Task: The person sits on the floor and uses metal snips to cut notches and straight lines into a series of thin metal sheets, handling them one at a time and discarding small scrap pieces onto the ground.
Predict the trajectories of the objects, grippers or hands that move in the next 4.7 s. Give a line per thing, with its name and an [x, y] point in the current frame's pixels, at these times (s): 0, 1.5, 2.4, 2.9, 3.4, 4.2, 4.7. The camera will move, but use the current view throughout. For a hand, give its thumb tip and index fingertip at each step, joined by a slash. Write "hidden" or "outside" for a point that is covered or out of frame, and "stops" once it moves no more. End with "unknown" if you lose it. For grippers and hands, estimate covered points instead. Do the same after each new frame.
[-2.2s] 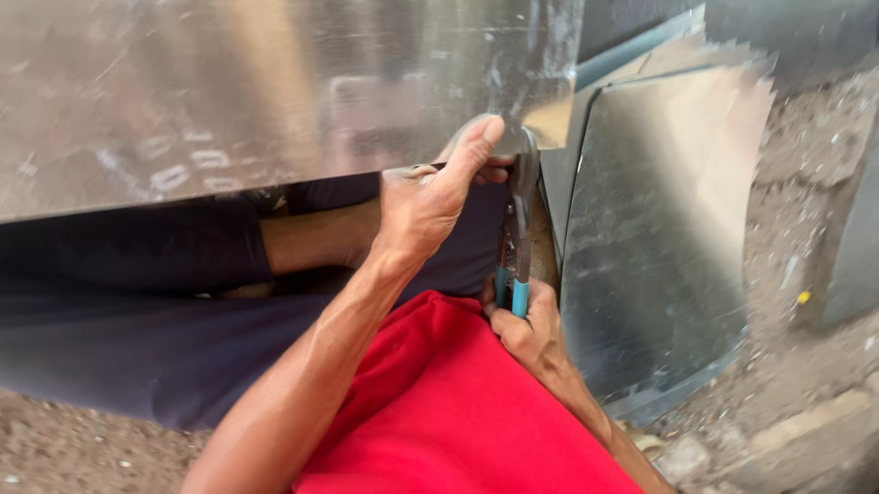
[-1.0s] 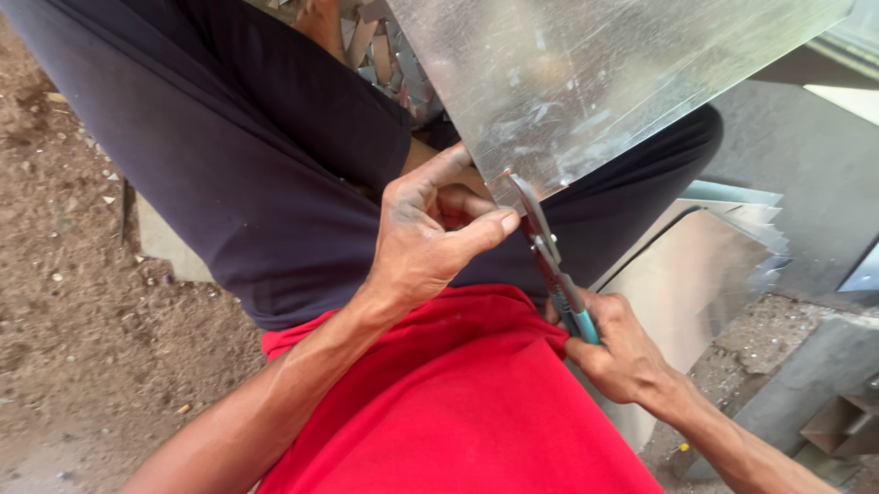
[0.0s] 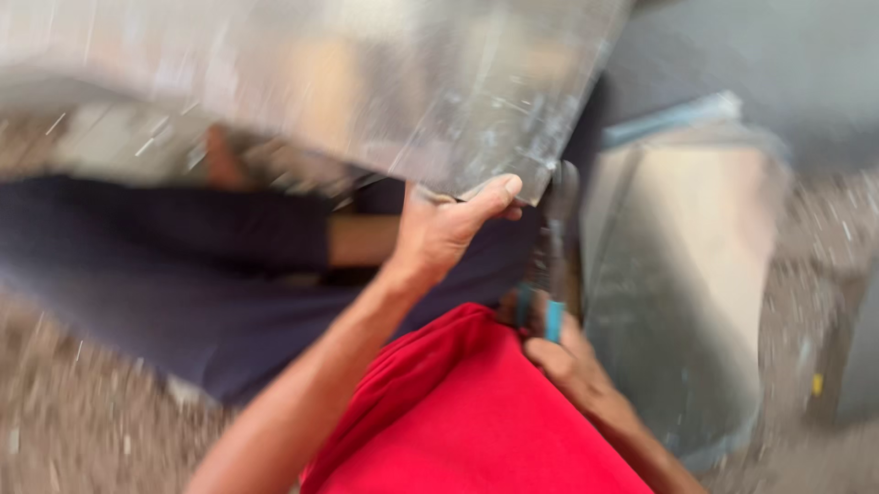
metal snips with blue handles: [552, 247] [559, 259] [559, 339] [557, 299] [631, 297] [354, 239] [350, 222]
thin shiny metal sheet: [357, 75] [347, 29] [331, 10] [331, 10] outside outside [127, 19]
left hand: [511, 182]/[506, 166] [536, 188]/[522, 181] [520, 304]/[534, 342] [517, 269]/[537, 295] [454, 134]/[412, 126] [176, 181]/[194, 165] [182, 180]/[194, 163]
right hand: [530, 347]/[511, 313] [548, 335]/[533, 326] [571, 324]/[561, 308] [634, 413]/[568, 306] [579, 344]/[575, 340] [395, 332]/[366, 286] [379, 306]/[368, 288]

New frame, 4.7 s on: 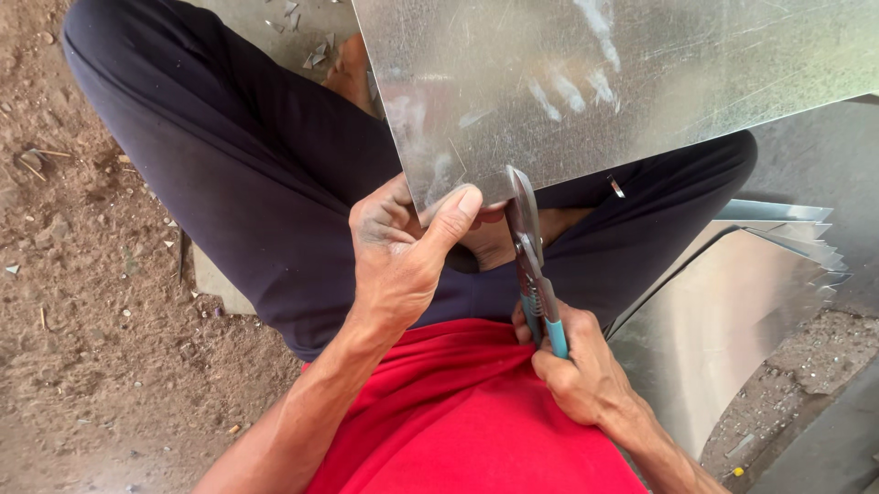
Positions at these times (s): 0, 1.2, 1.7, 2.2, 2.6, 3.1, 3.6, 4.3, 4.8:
metal snips with blue handles: [532, 261] [655, 322] [641, 317] [651, 307] [647, 304] [648, 345] [550, 278] [540, 264] [579, 278]
thin shiny metal sheet: [591, 75] [645, 158] [623, 153] [599, 145] [605, 142] [640, 103] [551, 123] [494, 123] [574, 119]
left hand: [471, 198]/[479, 181] [685, 256]/[673, 233] [668, 266]/[660, 247] [654, 274]/[645, 258] [671, 272]/[664, 255] [628, 250]/[591, 221] [450, 251]/[412, 175] [436, 263]/[408, 185] [508, 250]/[490, 185]
right hand: [542, 355]/[524, 327] [631, 412]/[605, 341] [607, 389]/[597, 359] [618, 371]/[603, 345] [619, 351]/[607, 339] [617, 401]/[608, 390] [596, 383]/[542, 301] [592, 347]/[575, 330] [607, 393]/[561, 324]

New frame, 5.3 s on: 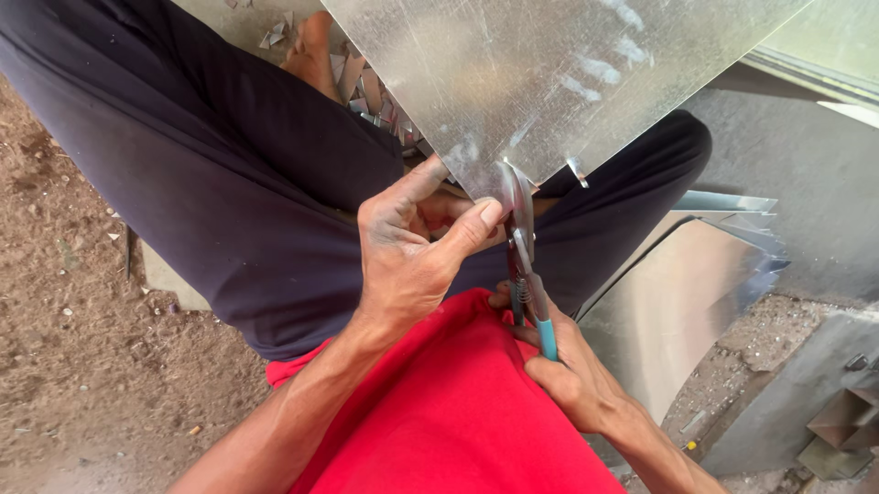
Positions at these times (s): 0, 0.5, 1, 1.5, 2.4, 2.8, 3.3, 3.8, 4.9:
metal snips with blue handles: [523, 255] [524, 247] [573, 310] [614, 294] [615, 313] [607, 301] [587, 299] [579, 326] [512, 287]
thin shiny metal sheet: [543, 69] [538, 67] [534, 34] outside [492, 77] [491, 80] [489, 90] [573, 117] [745, 52]
left hand: [493, 210]/[482, 155] [492, 210]/[482, 155] [500, 212]/[514, 134] [499, 207]/[496, 160] [662, 247]/[666, 237] [668, 248]/[667, 239] [654, 238]/[652, 227] [482, 173]/[480, 157] [640, 219]/[631, 184]
right hand: [536, 370]/[501, 285] [526, 329]/[516, 321] [559, 370]/[551, 358] [587, 364]/[573, 356] [595, 384]/[575, 333] [579, 361]/[567, 344] [559, 370]/[552, 344] [563, 378]/[553, 361] [530, 329]/[522, 314]

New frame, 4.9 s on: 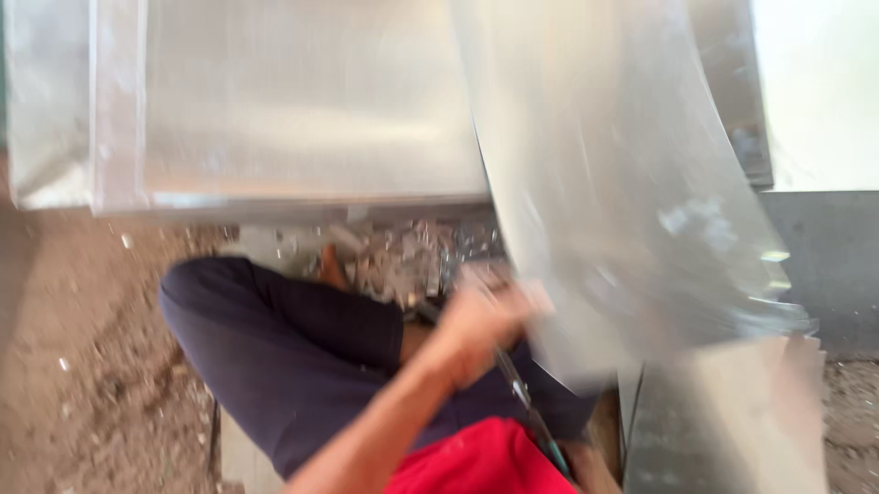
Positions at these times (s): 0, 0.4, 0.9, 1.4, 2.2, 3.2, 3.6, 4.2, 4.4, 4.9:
metal snips with blue handles: [522, 395] [517, 376] [534, 375] [558, 387] [416, 351] [565, 392] [594, 392] [585, 372] [581, 374] [620, 395]
thin shiny metal sheet: [611, 165] [581, 167] [857, 461] [698, 417] stops
thin shiny metal sheet: [309, 96] [309, 96] [309, 96] [508, 120] [337, 215] [455, 174] [616, 217] [622, 239] [621, 246] [510, 230]
left hand: [541, 296]/[534, 274] [566, 265]/[559, 262] outside/[759, 462] [377, 151]/[373, 122] [291, 357]/[291, 341] [422, 263]/[427, 285] [537, 290]/[541, 274] [541, 288]/[547, 276] [516, 204]/[511, 242] [601, 297]/[602, 294]
right hand: [550, 435]/[542, 423] [545, 448]/[529, 425] [556, 467]/[548, 459] [573, 463]/[566, 463] [473, 406]/[441, 383] [565, 441]/[567, 439] [591, 475]/[570, 453] [590, 450]/[580, 441] [587, 453]/[578, 448] [595, 474]/[577, 428]

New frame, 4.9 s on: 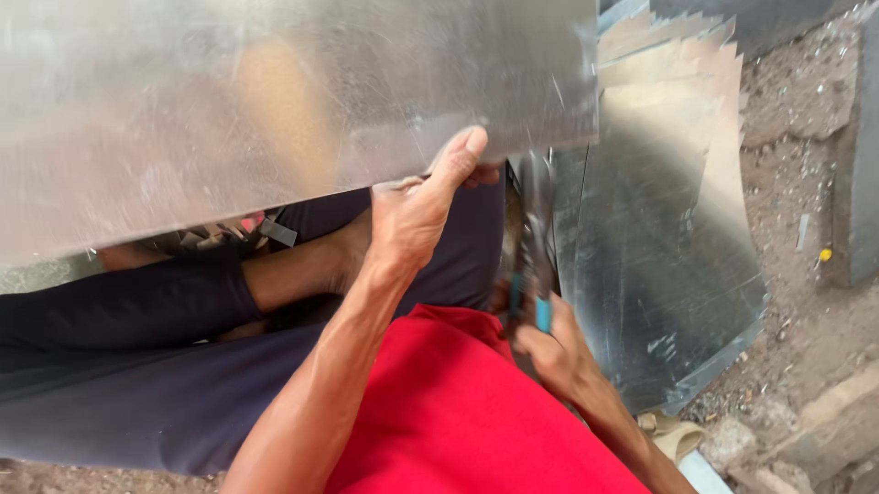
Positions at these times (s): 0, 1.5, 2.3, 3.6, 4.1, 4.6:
metal snips with blue handles: [534, 240] [448, 288] [360, 312] [346, 289] [452, 279] [457, 252]
thin shiny metal sheet: [302, 103] [203, 110] [197, 151] [169, 123] [137, 104] [160, 62]
small metal scrap piece: hidden hidden hidden [234, 306] [155, 341] hidden
left hand: [474, 144]/[478, 134] [215, 324]/[208, 308] [209, 332]/[218, 331] [241, 334]/[241, 329] [169, 331]/[149, 320] [198, 279]/[201, 261]
right hand: [526, 335]/[500, 292] [486, 353]/[470, 300] [377, 388]/[386, 343] [397, 342]/[417, 336] [487, 332]/[489, 310] [475, 314]/[480, 301]

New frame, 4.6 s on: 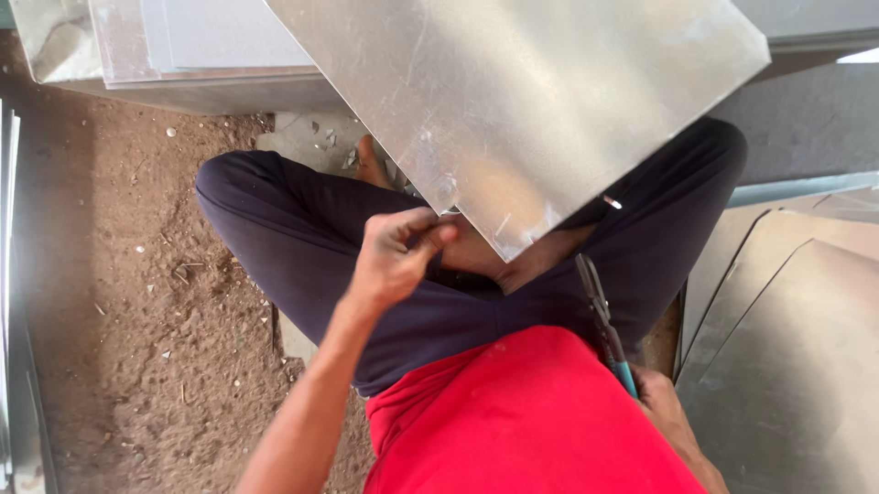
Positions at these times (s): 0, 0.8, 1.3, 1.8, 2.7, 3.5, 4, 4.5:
metal snips with blue handles: [604, 322] [680, 293] [686, 286] [690, 294] [635, 308] [640, 332] [614, 348] [556, 308]
thin shiny metal sheet: [515, 96] [532, 123] [543, 136] [532, 134] [516, 138] [526, 130] [498, 134] [462, 153]
left hand: [457, 230]/[453, 221] [673, 240]/[665, 227] [685, 244]/[683, 230] [695, 243]/[693, 232] [646, 239]/[640, 223] [694, 239]/[674, 210] [497, 259]/[509, 248] [470, 262]/[446, 238]
right hand: [601, 382]/[603, 376] [636, 370]/[621, 311] [643, 362]/[627, 343] [633, 349]/[628, 340] [608, 398]/[597, 338] [609, 402]/[601, 390] [625, 408]/[631, 412] [592, 399]/[574, 366]

